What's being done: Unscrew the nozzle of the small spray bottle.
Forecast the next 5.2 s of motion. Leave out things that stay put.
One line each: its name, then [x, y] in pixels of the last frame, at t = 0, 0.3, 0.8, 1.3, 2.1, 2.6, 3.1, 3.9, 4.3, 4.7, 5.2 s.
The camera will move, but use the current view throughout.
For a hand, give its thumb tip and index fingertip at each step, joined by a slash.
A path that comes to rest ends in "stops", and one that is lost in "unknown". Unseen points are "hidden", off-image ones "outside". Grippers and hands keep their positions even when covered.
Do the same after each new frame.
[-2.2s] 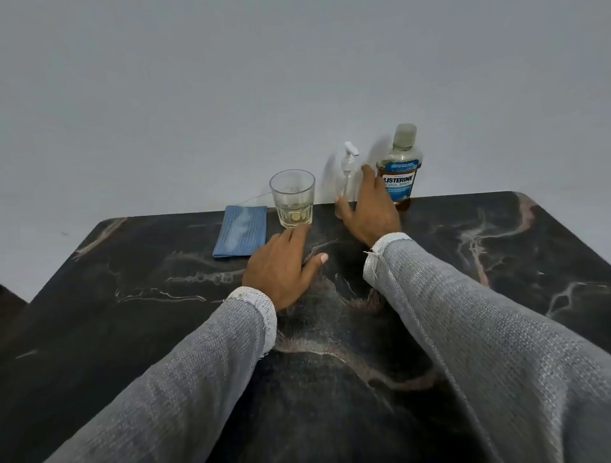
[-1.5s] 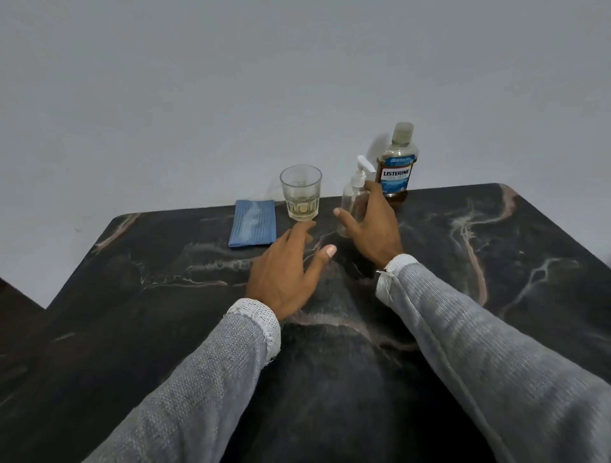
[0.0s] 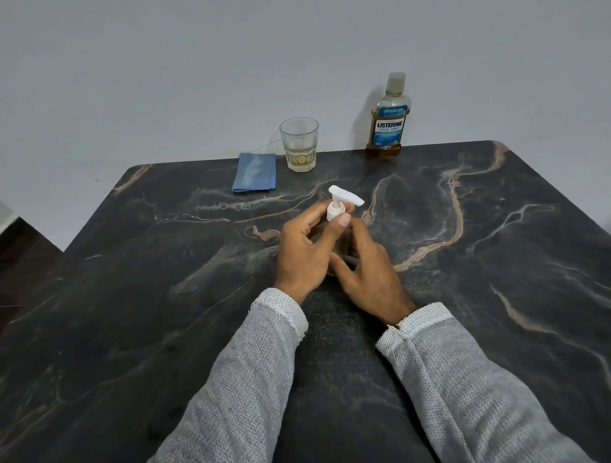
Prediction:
small clear plastic bottle: [342, 245] [339, 248] [335, 249] [334, 250] [334, 248] [337, 247] [336, 246] [335, 248] [332, 248] stops
white pump nozzle with tube: [336, 209] [332, 210] [336, 211] [335, 214] [335, 211] [335, 210] [334, 209] [335, 211] [333, 213] [325, 208] [234, 137]
left hand: [345, 214]/[349, 201] [344, 217]/[340, 201] [328, 212]/[337, 198] [320, 212]/[337, 200] [325, 213]/[336, 198] [336, 219]/[340, 200] [335, 218]/[338, 197] [340, 221]/[335, 205] [328, 216]/[338, 197] [332, 217]/[322, 199] [241, 138]/[228, 130]
right hand: [326, 249]/[335, 213] [324, 251]/[334, 214] [318, 249]/[333, 217] [315, 250]/[333, 211] [317, 250]/[334, 212] [317, 249]/[333, 211] [317, 250]/[334, 212] [318, 252]/[335, 210] [313, 253]/[332, 214] [310, 257]/[325, 218] [310, 259]/[324, 224]

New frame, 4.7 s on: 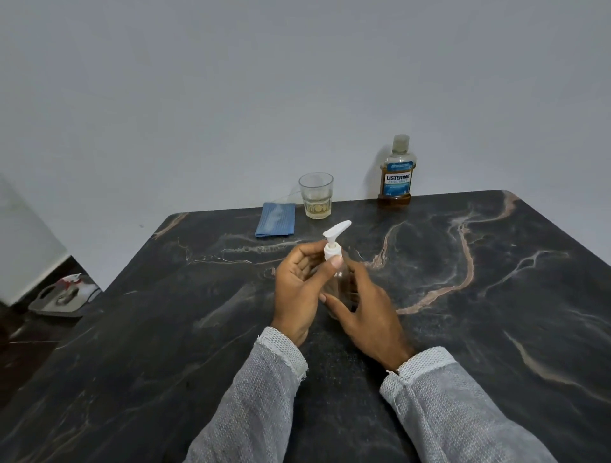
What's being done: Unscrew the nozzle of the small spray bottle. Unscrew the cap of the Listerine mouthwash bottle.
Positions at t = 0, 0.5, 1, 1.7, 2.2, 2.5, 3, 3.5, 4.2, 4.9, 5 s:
white pump nozzle with tube: [333, 250] [258, 193] [292, 261] [291, 277] stops
Listerine mouthwash bottle: [397, 176] [397, 176] [397, 176] [397, 176] [397, 176] [397, 176] [397, 176] [392, 177] [403, 213] [407, 329] [406, 330]
translucent white mouthwash cap: [401, 143] [401, 143] [401, 143] [401, 143] [401, 143] [401, 143] [401, 143] [400, 145] [419, 164] [426, 274] [423, 278]
left hand: [340, 259]/[332, 243] [264, 193]/[254, 187] [295, 258]/[291, 263] [296, 270]/[293, 273] [290, 267]/[292, 270] [288, 258]/[285, 257] [334, 206]/[328, 196] [355, 195]/[348, 183] [318, 229]/[319, 224] [374, 358]/[363, 318] [400, 363]/[380, 316]
right hand: [321, 296]/[335, 260] [321, 297]/[334, 266] [321, 297]/[334, 266] [321, 296]/[336, 264] [320, 296]/[338, 263] [342, 281]/[347, 259] [394, 194]/[402, 190] [374, 168]/[406, 148] [383, 194]/[419, 170] [373, 314]/[424, 260] [372, 317]/[422, 262]

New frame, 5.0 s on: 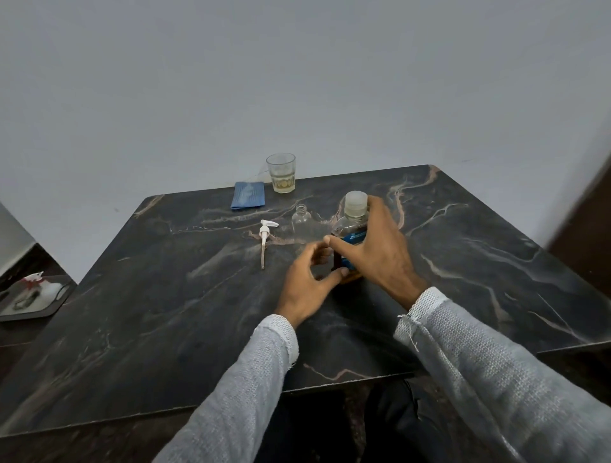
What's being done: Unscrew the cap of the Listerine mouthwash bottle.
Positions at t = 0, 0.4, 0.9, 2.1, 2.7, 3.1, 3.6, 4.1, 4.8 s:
translucent white mouthwash cap: [355, 203] [354, 203] [348, 180] [352, 196] stops
left hand: [347, 270]/[333, 243] [364, 261]/[355, 243] [357, 265]/[351, 250] stops
right hand: [326, 237]/[357, 199] [339, 217]/[367, 185] [318, 165]/[333, 184] [323, 195]/[331, 206] [326, 206]/[339, 192] [339, 206]/[343, 190] [344, 207]/[361, 182] [344, 204]/[362, 178] [339, 205]/[363, 177]

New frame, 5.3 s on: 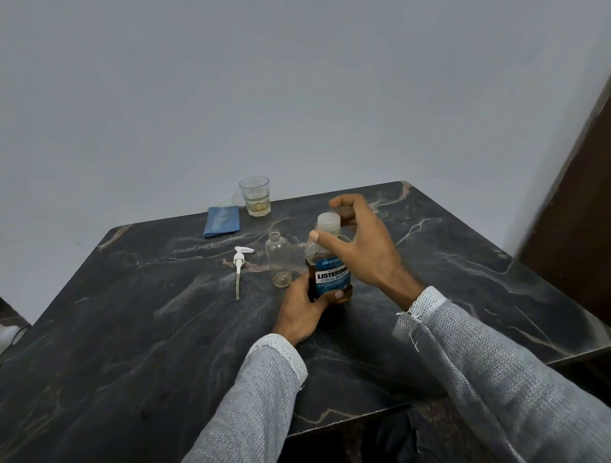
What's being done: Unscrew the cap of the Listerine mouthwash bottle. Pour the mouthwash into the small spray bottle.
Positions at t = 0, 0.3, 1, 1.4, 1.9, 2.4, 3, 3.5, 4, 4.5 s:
Listerine mouthwash bottle: [329, 271] [329, 270] [329, 271] [330, 269] [329, 269] [328, 269] [328, 267] [330, 270] [330, 269] [333, 245]
translucent white mouthwash cap: [328, 223] [328, 222] [328, 220] [340, 201] [402, 206] [399, 247] [400, 254] stops
left hand: [341, 291]/[332, 271] [341, 292]/[333, 271] [340, 291]/[331, 268] [340, 293]/[332, 270] [340, 292]/[330, 269] [339, 292]/[330, 270] [340, 292]/[329, 269] [322, 309]/[312, 275] [269, 264]/[258, 251] [288, 261]/[268, 239]
right hand: [312, 232]/[331, 202] [325, 231]/[331, 201] [313, 229]/[322, 203] [327, 205]/[336, 187] [394, 209]/[399, 196] [392, 247]/[405, 234] [393, 257]/[407, 239] [344, 278]/[357, 240] [320, 277]/[333, 246] [323, 251]/[336, 223]

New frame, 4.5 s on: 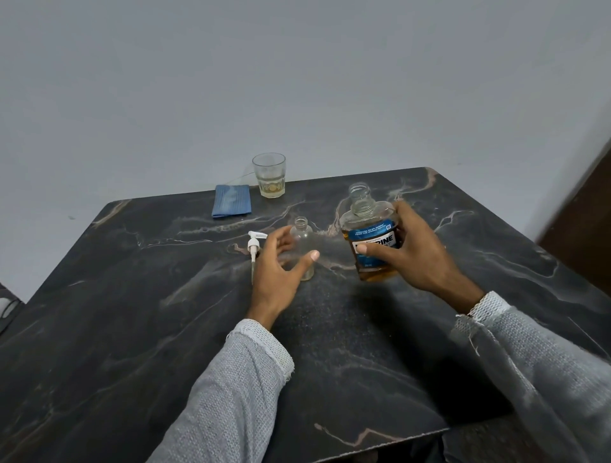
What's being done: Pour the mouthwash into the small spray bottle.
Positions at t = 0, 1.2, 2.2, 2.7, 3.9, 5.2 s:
Listerine mouthwash bottle: [370, 238] [358, 221] [350, 211] [350, 210] [350, 206] [351, 205]
right hand: [360, 245]/[374, 213] [353, 240]/[352, 202] [350, 228]/[345, 192] [349, 227]/[343, 189] [350, 221]/[343, 184] [351, 219]/[345, 181]

